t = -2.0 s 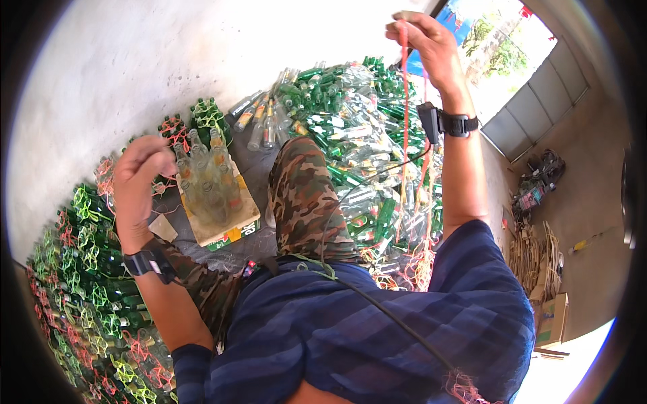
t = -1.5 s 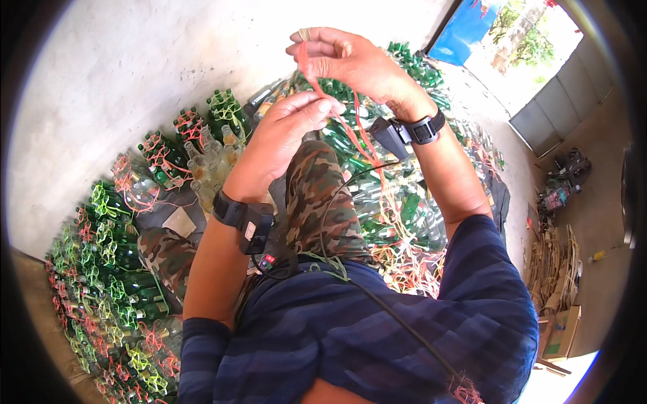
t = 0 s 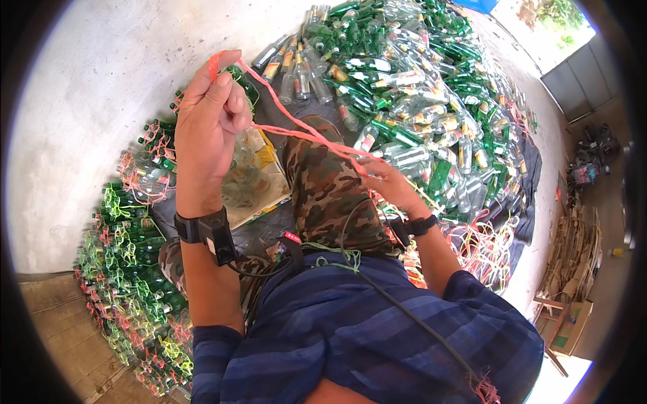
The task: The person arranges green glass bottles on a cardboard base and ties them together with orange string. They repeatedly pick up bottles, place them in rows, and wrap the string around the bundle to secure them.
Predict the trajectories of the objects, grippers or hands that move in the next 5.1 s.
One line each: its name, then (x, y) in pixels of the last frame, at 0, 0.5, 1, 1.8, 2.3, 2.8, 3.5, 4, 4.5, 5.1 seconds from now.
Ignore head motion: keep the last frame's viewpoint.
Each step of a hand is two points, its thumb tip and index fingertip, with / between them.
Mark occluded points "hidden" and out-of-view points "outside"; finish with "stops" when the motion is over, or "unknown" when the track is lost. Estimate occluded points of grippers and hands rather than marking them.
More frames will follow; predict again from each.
orange plastic string: (311, 137) (304, 121) (314, 157) (295, 179) (277, 198) (284, 151) (317, 212) (390, 199) (353, 184) (235, 164)
left hand: (223, 75)/(241, 55) (184, 85)/(192, 63) (179, 90)/(191, 70) (95, 172)/(99, 146) (80, 204)/(80, 173) (85, 188)/(91, 154) (196, 127)/(225, 101) (339, 176)/(351, 157) (334, 146)/(350, 107) (147, 113)/(165, 99)
right hand: (365, 180)/(360, 166) (416, 180)/(408, 183) (473, 248)/(476, 247) (454, 194)/(451, 191) (441, 140)/(436, 133) (409, 205)/(405, 198) (444, 169)/(441, 168) (474, 118)/(465, 110) (335, 114)/(316, 110) (302, 190)/(291, 181)

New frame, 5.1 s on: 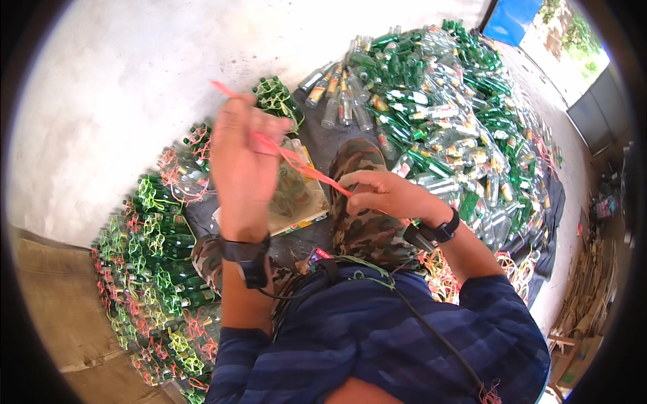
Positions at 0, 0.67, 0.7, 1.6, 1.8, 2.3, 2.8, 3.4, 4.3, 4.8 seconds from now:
orange plastic string: (298, 166) (284, 183) (277, 183) (271, 223) (258, 233) (252, 221) (270, 226) (357, 205) (264, 207) (262, 211)
left hand: (226, 106)/(244, 97) (101, 192)/(105, 190) (104, 197)/(108, 196) (174, 225)/(181, 219) (199, 220)/(206, 212) (230, 220)/(236, 218) (232, 235)/(233, 234) (294, 231)/(298, 231) (194, 238)/(202, 240) (209, 235)/(218, 238)
right hand: (351, 197)/(340, 190) (410, 174)/(408, 181) (411, 171)/(409, 179) (388, 146)/(381, 142) (293, 198)/(272, 171) (266, 220)/(271, 225) (301, 218)/(306, 217) (290, 243)/(289, 242) (358, 167)/(365, 174) (331, 208)/(340, 206)

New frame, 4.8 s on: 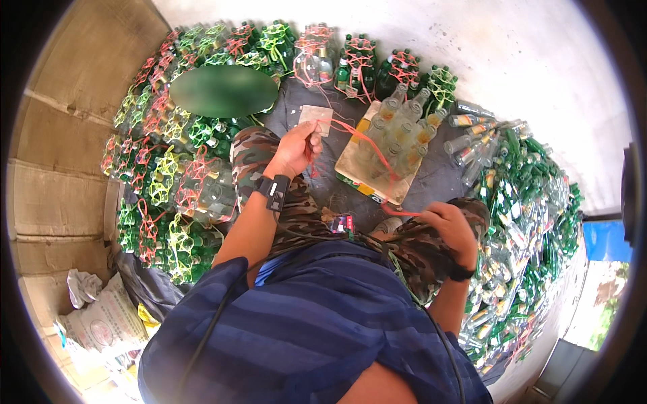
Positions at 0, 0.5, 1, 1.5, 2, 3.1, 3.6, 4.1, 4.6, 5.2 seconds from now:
orange plastic string: (379, 157) (369, 178) (362, 195) (378, 159) (374, 171) (350, 199) (349, 147) (345, 141) (358, 175) (346, 197)
left hand: (312, 120)/(316, 131) (361, 175)/(364, 185) (363, 184)/(364, 192) (324, 129)/(325, 137) (317, 132)/(317, 141) (362, 180)/(364, 185) (317, 129)/(317, 137) (310, 132)/(310, 139) (352, 171)/(355, 175) (356, 178)/(352, 185)
right hand: (425, 215)/(428, 219) (357, 191)/(358, 192) (379, 189)/(384, 195) (451, 198)/(451, 209) (459, 222)/(460, 230) (368, 192)/(370, 194) (444, 195)/(446, 206) (435, 206)/(438, 211) (339, 195)/(342, 195) (359, 186)/(359, 184)

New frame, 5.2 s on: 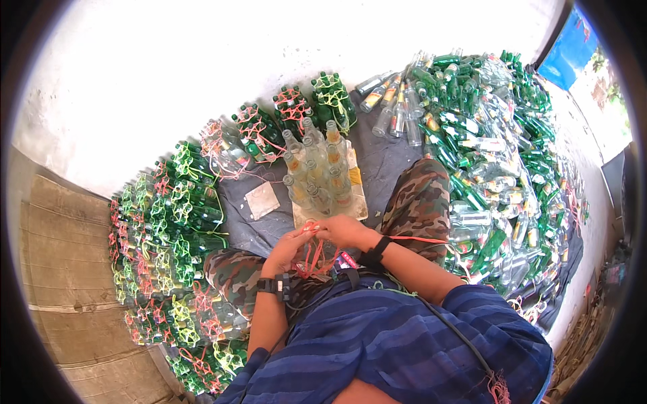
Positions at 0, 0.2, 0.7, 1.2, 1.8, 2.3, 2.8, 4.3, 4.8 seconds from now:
orange plastic string: (315, 249) (309, 232) (272, 220) (294, 233) (314, 226) (302, 233) (262, 218) (307, 230) (311, 246)
left hand: (310, 231)/(312, 238) (291, 224)/(292, 230) (254, 224)/(257, 221) (278, 224)/(281, 230) (319, 231)/(321, 227) (293, 224)/(298, 217) (248, 217)/(254, 216) (311, 232)/(318, 233) (309, 233)/(312, 228)
right hand: (317, 234)/(319, 231) (325, 222)/(331, 222) (368, 193)/(377, 193) (355, 226)/(361, 223) (315, 246)/(313, 242) (332, 222)/(337, 220) (368, 197)/(376, 199) (308, 245)/(309, 244) (319, 232)/(323, 231)

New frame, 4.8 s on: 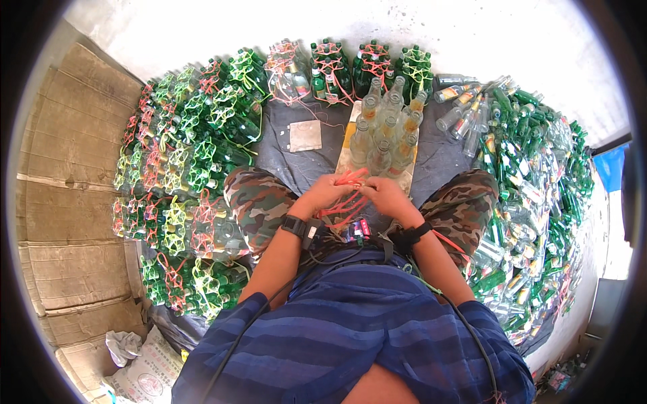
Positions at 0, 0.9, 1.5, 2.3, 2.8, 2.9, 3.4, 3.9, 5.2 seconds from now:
orange plastic string: (347, 200) (308, 154) (335, 177) (341, 198) (321, 166) (319, 164) (340, 196) (378, 212) (351, 212)
left hand: (351, 187)/(354, 183) (295, 150)/(298, 152) (335, 169)/(338, 170) (347, 182)/(352, 180) (310, 156)/(311, 155) (304, 154)/(305, 154) (326, 186)/(324, 185) (352, 195)/(345, 190) (356, 188)/(359, 180)
right hand: (362, 190)/(365, 190) (463, 176)/(468, 185) (342, 200)/(346, 200) (360, 186)/(365, 188) (400, 176)/(403, 180) (413, 175)/(416, 181) (495, 178)/(491, 179) (427, 183)/(420, 176) (371, 199)/(369, 207)

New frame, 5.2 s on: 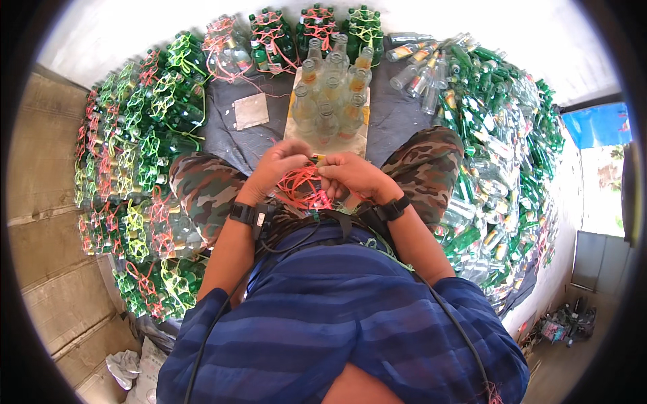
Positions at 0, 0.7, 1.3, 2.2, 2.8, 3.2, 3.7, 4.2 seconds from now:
orange plastic string: (302, 186) (304, 172) (300, 181) (314, 179) (315, 181) (321, 183) (312, 188) (305, 193)
left hand: (304, 159)/(307, 150) (296, 140)/(299, 145) (303, 154)/(303, 154) (315, 138)/(317, 143) (336, 153)/(337, 150) (339, 147)/(339, 149) (345, 161)/(336, 159) (355, 160)/(360, 154)
right hand: (321, 169)/(321, 178) (332, 156)/(328, 162) (348, 147)/(348, 151) (408, 111)/(400, 112) (426, 121)/(431, 137) (434, 129)/(438, 128) (431, 153)/(435, 147) (339, 148)/(342, 138)

